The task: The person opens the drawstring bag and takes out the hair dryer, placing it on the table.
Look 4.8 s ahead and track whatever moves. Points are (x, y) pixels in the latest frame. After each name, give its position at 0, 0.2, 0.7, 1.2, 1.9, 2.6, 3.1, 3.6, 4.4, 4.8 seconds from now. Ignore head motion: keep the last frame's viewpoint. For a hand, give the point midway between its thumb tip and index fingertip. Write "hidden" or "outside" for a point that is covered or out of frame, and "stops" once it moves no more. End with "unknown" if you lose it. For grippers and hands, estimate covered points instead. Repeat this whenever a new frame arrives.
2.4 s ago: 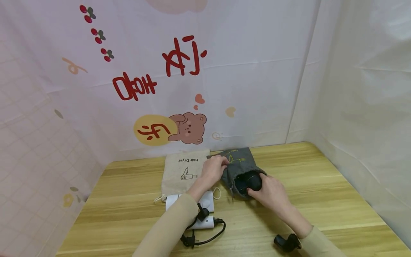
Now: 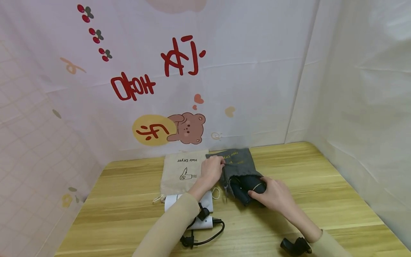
dark green hair dryer: (250, 185) (250, 185) (249, 184) (251, 184) (258, 184) (263, 186) (266, 191) (266, 195) (258, 203) (256, 206)
left hand: (226, 165) (227, 165) (227, 166) (227, 164) (227, 161) (232, 158) (230, 161) (230, 164) (231, 170) (231, 172)
right hand: (256, 187) (256, 188) (254, 185) (258, 184) (264, 186) (269, 186) (270, 191) (271, 194) (264, 200) (261, 203)

